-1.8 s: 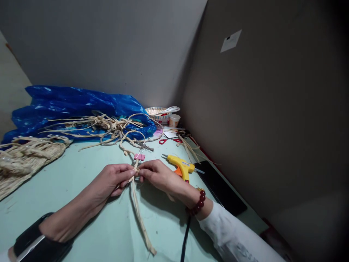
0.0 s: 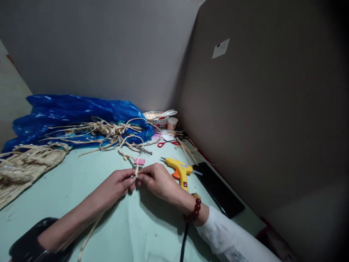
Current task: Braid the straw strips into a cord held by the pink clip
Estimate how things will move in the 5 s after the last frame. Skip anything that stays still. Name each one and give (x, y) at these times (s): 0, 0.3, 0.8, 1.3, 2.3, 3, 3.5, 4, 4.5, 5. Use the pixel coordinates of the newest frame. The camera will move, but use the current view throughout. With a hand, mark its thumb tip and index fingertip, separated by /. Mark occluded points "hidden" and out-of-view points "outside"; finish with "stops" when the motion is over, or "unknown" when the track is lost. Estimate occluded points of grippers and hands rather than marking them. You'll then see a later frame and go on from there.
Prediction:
left hand: (140, 179)/(138, 185) (139, 177)/(132, 191) (138, 178)/(131, 185) (139, 178)/(135, 185) (137, 177)/(132, 193) (141, 182)/(141, 199) (133, 188)/(138, 185) (135, 194)/(140, 187) (145, 176)/(142, 184) (140, 177)/(138, 186)
right hand: (141, 176)/(136, 186) (141, 178)/(143, 187) (148, 180)/(146, 188) (135, 189)/(135, 190) (141, 176)/(142, 185) (140, 179)/(140, 188) (137, 178)/(139, 186) (137, 178)/(142, 186) (140, 177)/(136, 187) (141, 180)/(142, 187)

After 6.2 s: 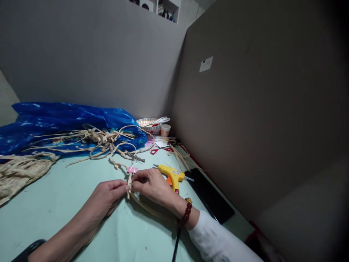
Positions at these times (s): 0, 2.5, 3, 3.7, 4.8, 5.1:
single straw strip: hidden (181, 148) (171, 137) (147, 159) (163, 139) (144, 163)
right hand: (135, 184)/(133, 189) (188, 159)/(185, 160) (179, 147)/(176, 146) (154, 188)/(152, 182) (153, 156)/(151, 159) (146, 167)/(143, 171)

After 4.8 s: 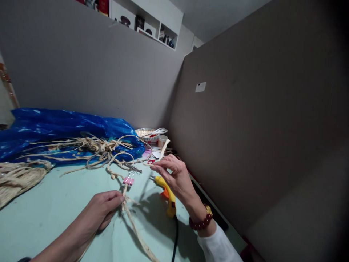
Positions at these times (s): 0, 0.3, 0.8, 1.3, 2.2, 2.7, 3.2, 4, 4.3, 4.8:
single straw strip: (162, 151) (144, 174) (141, 235) (142, 238) hidden hidden hidden hidden hidden hidden
left hand: (130, 194)/(124, 205) (129, 192)/(123, 204) (127, 192)/(125, 201) (130, 193)/(127, 199) (130, 200)/(130, 202) (129, 201)/(126, 205) (133, 200)/(131, 201) (126, 198)/(121, 191) (128, 197)/(123, 192) (123, 198)/(124, 202)
right hand: (153, 167)/(151, 170) (145, 178)/(142, 182) (135, 197)/(138, 207) (132, 201)/(138, 210) (126, 214)/(122, 217) (118, 217)/(118, 219) (120, 202)/(124, 208) (126, 203)/(126, 208) (129, 198)/(129, 207) (127, 197)/(128, 206)

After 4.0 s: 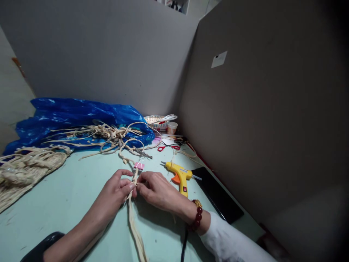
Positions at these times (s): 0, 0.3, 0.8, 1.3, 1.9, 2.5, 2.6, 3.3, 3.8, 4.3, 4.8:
left hand: (138, 181)/(133, 175) (140, 181)/(136, 176) (136, 182)/(137, 185) (137, 195)/(140, 202) (144, 180)/(142, 188) (140, 185)/(132, 198) (140, 185)/(134, 199) (141, 186)/(138, 197) (142, 183)/(134, 192) (143, 182)/(137, 193) (143, 184)/(138, 194)
right hand: (139, 186)/(138, 190) (141, 182)/(141, 190) (139, 181)/(140, 188) (137, 182)/(138, 185) (137, 178)/(141, 184) (144, 187)/(146, 193) (144, 186)/(146, 190) (144, 201)/(138, 200) (137, 184)/(139, 192) (144, 186)/(141, 191) (138, 183)/(140, 189)

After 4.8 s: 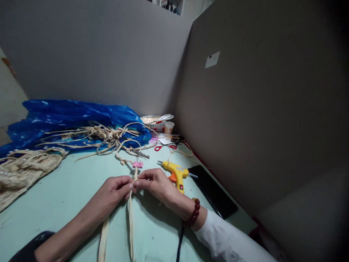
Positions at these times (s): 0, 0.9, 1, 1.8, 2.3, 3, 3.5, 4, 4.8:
left hand: (139, 183)/(135, 193) (136, 183)/(133, 194) (139, 186)/(135, 198) (139, 193)/(134, 206) (140, 181)/(135, 189) (134, 186)/(130, 197) (139, 186)/(133, 193) (136, 187)/(134, 196) (136, 203)/(141, 208)
right hand: (135, 183)/(136, 188) (136, 185)/(134, 187) (137, 185)/(134, 187) (135, 186)/(135, 188) (134, 183)/(135, 188) (135, 190)/(138, 199) (131, 193)/(137, 201) (135, 188)/(135, 198) (133, 188)/(132, 196)

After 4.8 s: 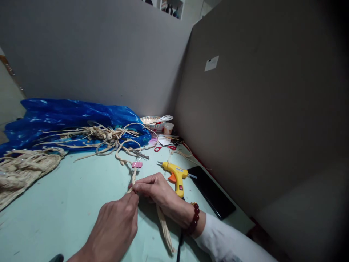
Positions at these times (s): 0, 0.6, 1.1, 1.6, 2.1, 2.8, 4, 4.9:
left hand: (136, 203)/(141, 208) (140, 187)/(135, 195) (134, 189)/(130, 201) (138, 192)/(136, 199) (139, 190)/(138, 193) (137, 187)/(133, 180) (133, 186)/(131, 192) (137, 187)/(136, 193)
right hand: (133, 188)/(132, 196) (138, 189)/(131, 199) (137, 192)/(139, 201) (136, 204)/(135, 204) (132, 190)/(132, 196) (133, 188)/(134, 196) (133, 185)/(136, 189) (137, 188)/(132, 195)

